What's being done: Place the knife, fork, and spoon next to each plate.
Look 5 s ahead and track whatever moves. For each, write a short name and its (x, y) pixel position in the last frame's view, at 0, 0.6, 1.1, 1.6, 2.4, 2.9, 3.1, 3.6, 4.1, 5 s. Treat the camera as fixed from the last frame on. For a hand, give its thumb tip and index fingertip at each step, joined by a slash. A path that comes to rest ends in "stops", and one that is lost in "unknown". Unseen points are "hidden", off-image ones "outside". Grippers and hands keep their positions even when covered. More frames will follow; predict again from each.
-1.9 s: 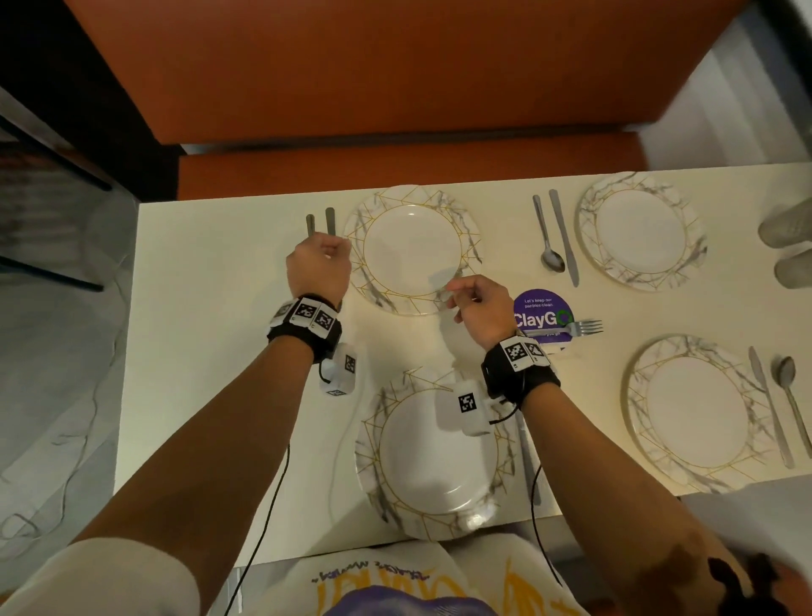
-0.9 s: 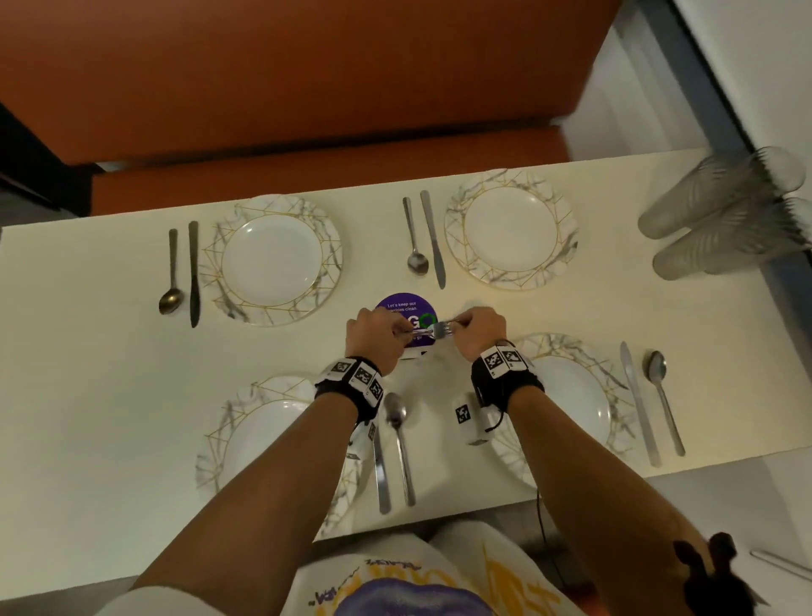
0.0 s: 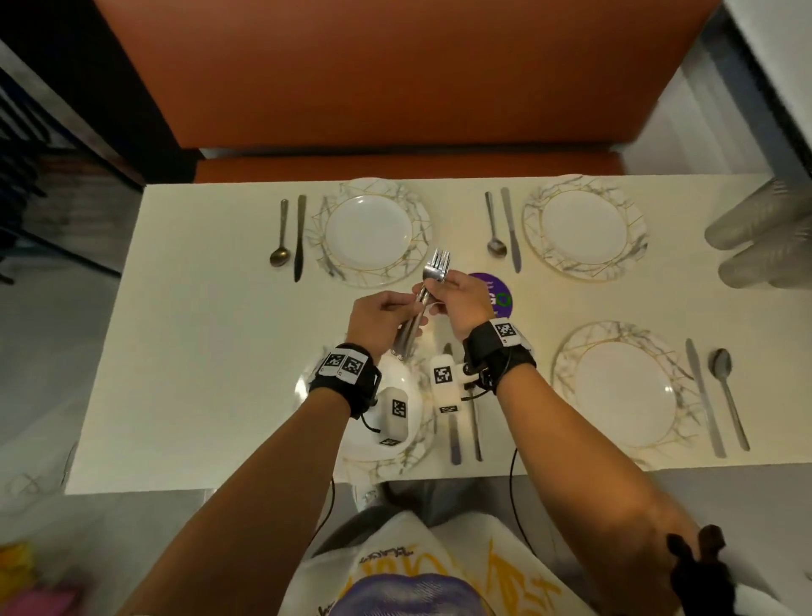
silver fork: hidden (296, 338) (278, 397) (279, 406) stops
silver fork: hidden hidden hidden hidden hidden hidden (558, 321) (532, 378) (534, 394) (536, 409)
silver fork: (422, 301) (332, 363) (333, 384) (336, 395) (439, 376) (579, 340) (615, 332) (634, 353) (636, 377) (623, 368)
left hand: (418, 310)/(414, 307) (291, 357)/(295, 358) (268, 402)/(277, 403) (277, 407)/(275, 416) (440, 362)/(439, 357) (550, 338)/(546, 329) (564, 327)/(562, 322) (528, 384)/(537, 382) (529, 395)/(540, 397) (589, 364)/(578, 365)
right hand: (428, 285)/(425, 280) (353, 330)/(350, 324) (355, 348)/(348, 345) (355, 355)/(350, 351) (446, 334)/(444, 336) (558, 310)/(553, 306) (585, 305)/(581, 303) (605, 323)/(601, 323) (606, 342)/(604, 344) (588, 329)/(583, 330)

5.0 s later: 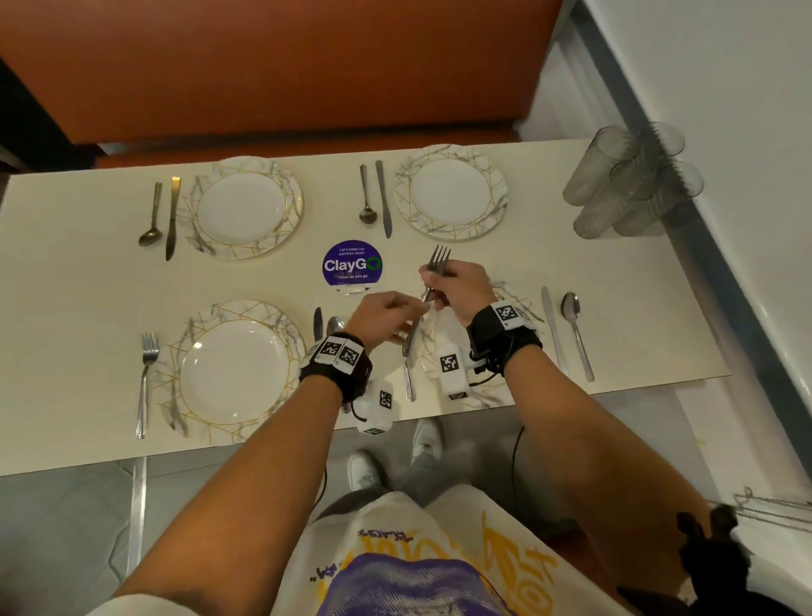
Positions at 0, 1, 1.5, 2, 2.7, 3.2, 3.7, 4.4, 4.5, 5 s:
silver fork: (425, 298) (465, 196) (463, 201) (465, 202) (458, 206) (432, 207) (331, 207) (312, 192) (308, 191) (309, 205)
left hand: (422, 306)/(419, 310) (464, 175)/(456, 175) (464, 176)/(465, 178) (464, 178)/(466, 180) (456, 182)/(458, 182) (429, 186)/(427, 188) (324, 202)/(327, 199) (287, 257)/(297, 254) (288, 259)/(295, 256) (281, 262)/(289, 258)
right hand: (423, 275)/(421, 277) (474, 203)/(476, 205) (525, 199)/(521, 200) (519, 198)/(519, 202) (521, 190)/(518, 195) (450, 186)/(447, 188) (332, 229)/(341, 232) (316, 203)/(316, 212) (315, 204)/(313, 216) (309, 207)/(313, 217)

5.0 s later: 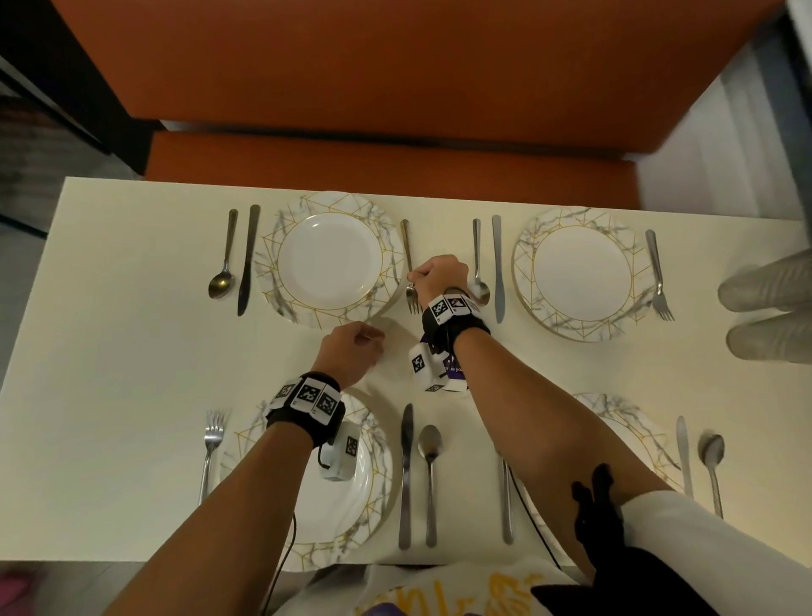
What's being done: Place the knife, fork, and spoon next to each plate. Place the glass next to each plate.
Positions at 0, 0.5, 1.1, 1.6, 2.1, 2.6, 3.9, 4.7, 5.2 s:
ribbed clear glass: (770, 338) (770, 338) (770, 338) (770, 338) (791, 320) (777, 326) (480, 330) (275, 331) (258, 333)
ribbed clear glass: outside outside outside outside outside outside (532, 313) (361, 335) (378, 354)
left hand: (372, 342)/(383, 339) (377, 339)/(383, 337) (436, 351)/(442, 348) (713, 341)/(713, 339) outside outside (527, 375)/(490, 301) (291, 349)/(243, 301) (276, 349)/(227, 300)
right hand: (411, 273)/(413, 284) (410, 273)/(412, 285) (480, 314)/(468, 309) (745, 347)/(734, 338) outside outside (542, 358)/(572, 284) (345, 391)/(358, 313) (375, 410)/(375, 335)

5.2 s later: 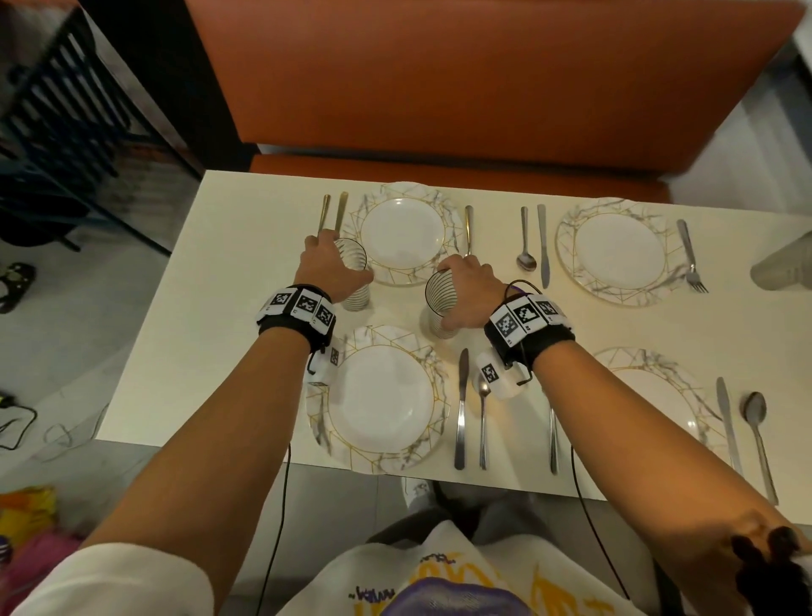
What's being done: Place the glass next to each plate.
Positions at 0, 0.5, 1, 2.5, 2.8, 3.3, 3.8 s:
ribbed clear glass: (782, 264) (782, 264) (782, 264) (775, 238) (693, 242) (595, 282) (582, 289)
ribbed clear glass: outside outside outside outside (762, 264) (699, 321) (718, 331)
left hand: (370, 275)/(334, 239) (398, 255)/(356, 212) (664, 246)/(650, 229) outside (769, 245)/(735, 197) (659, 298)/(617, 247) (638, 308)/(602, 258)
right hand: (445, 326)/(446, 270) (457, 311)/(475, 250) (700, 276)/(697, 262) outside (792, 261)/outside (713, 329)/(740, 289) (740, 342)/(765, 300)

